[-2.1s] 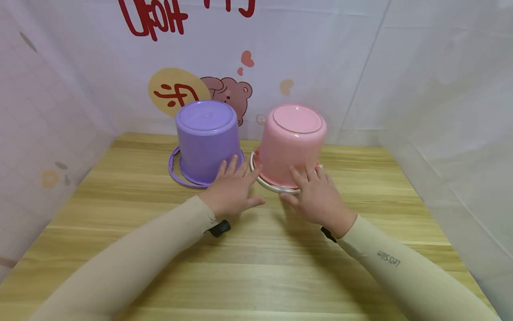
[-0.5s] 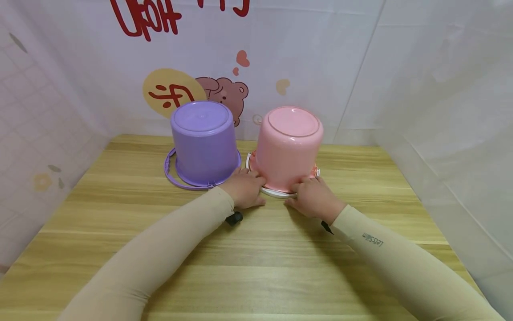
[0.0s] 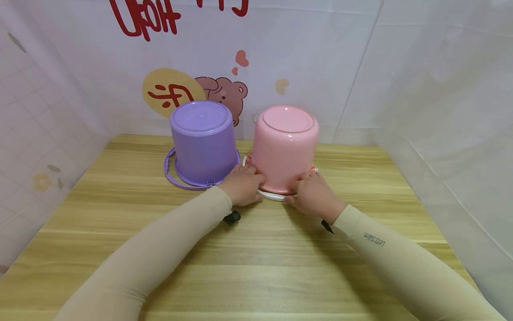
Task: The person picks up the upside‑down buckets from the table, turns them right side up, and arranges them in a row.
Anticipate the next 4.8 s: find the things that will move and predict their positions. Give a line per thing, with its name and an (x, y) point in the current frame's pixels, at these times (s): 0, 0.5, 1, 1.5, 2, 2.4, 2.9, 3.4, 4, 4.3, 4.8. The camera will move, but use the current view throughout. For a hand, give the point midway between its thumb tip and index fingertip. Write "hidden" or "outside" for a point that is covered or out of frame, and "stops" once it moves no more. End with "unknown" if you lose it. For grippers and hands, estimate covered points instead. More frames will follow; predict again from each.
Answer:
pink bucket with white handle: (284, 150) (283, 147) (284, 143) (284, 139) (284, 136) (285, 137) (284, 144) (281, 160) stops
left hand: (264, 193) (265, 187) (263, 177) (263, 165) (263, 155) (266, 149) (268, 142) (265, 139) (261, 129) (259, 132) (254, 135)
right hand: (292, 201) (291, 189) (294, 183) (295, 171) (290, 164) (292, 157) (295, 148) (300, 143) (310, 142) (313, 138) (316, 133)

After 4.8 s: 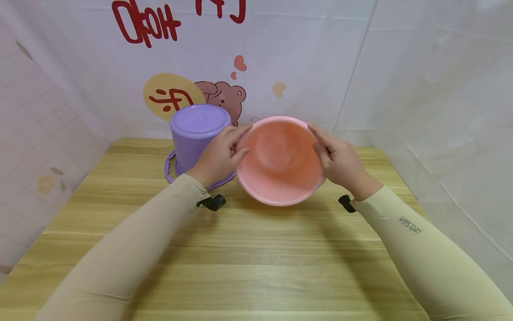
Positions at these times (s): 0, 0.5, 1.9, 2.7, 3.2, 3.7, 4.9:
pink bucket with white handle: (280, 160) (280, 156) (280, 145) (278, 145) (277, 145) (277, 146) (285, 142)
left hand: (251, 137) (248, 130) (253, 142) (253, 139) (254, 135) (255, 132) (264, 128)
right hand: (312, 135) (315, 131) (317, 127) (307, 142) (300, 142) (298, 144) (304, 142)

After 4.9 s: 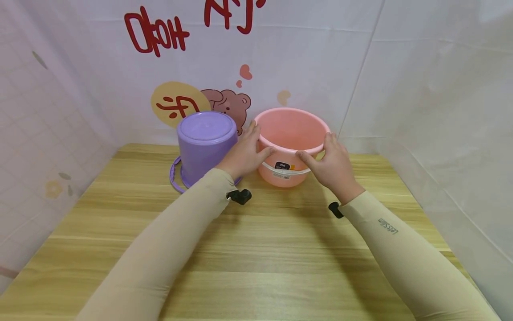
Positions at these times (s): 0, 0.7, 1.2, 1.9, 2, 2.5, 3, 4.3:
right hand: (309, 148) (310, 143) (312, 144) (313, 138) (304, 140) (249, 184) (228, 190) (213, 200)

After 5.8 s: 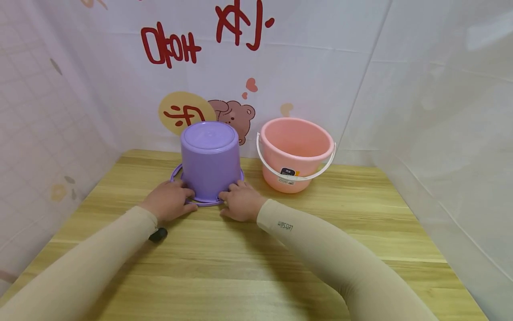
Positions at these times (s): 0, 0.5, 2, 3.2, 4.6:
purple bucket: (211, 162) (211, 162) (209, 154) (209, 149) (206, 153)
left hand: (194, 205) (193, 202) (190, 188) (190, 176) (194, 164)
right hand: (219, 205) (221, 205) (220, 190) (220, 182) (213, 171)

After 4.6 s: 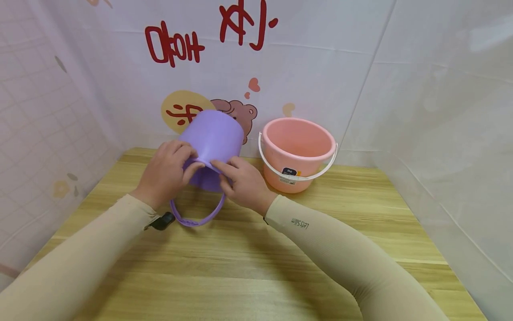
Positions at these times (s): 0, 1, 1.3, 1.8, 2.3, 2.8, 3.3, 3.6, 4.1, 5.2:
purple bucket: (209, 152) (210, 161) (206, 169) (205, 170) (204, 171) (201, 171) (201, 168) (200, 167) stops
left hand: (196, 163) (196, 154) (199, 154) (199, 155) (185, 153) (175, 150) (170, 149) (165, 147) (160, 144) (160, 142)
right hand: (216, 170) (216, 168) (217, 169) (215, 168) (216, 166) (221, 159) (229, 152) (231, 150) (232, 150) (234, 148)

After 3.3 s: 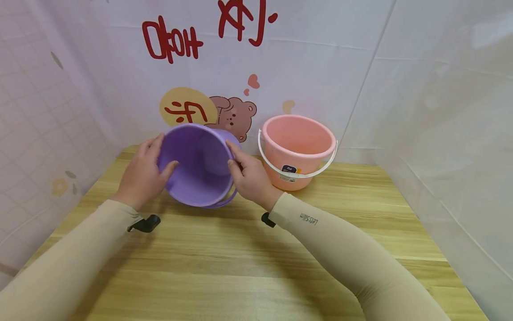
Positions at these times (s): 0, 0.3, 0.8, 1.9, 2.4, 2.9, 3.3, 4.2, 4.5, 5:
left hand: (168, 147) (164, 145) (158, 142) (158, 139) (159, 139) (162, 138) (164, 137) stops
right hand: (228, 149) (230, 147) (231, 147) (234, 145) (236, 144) (240, 143) stops

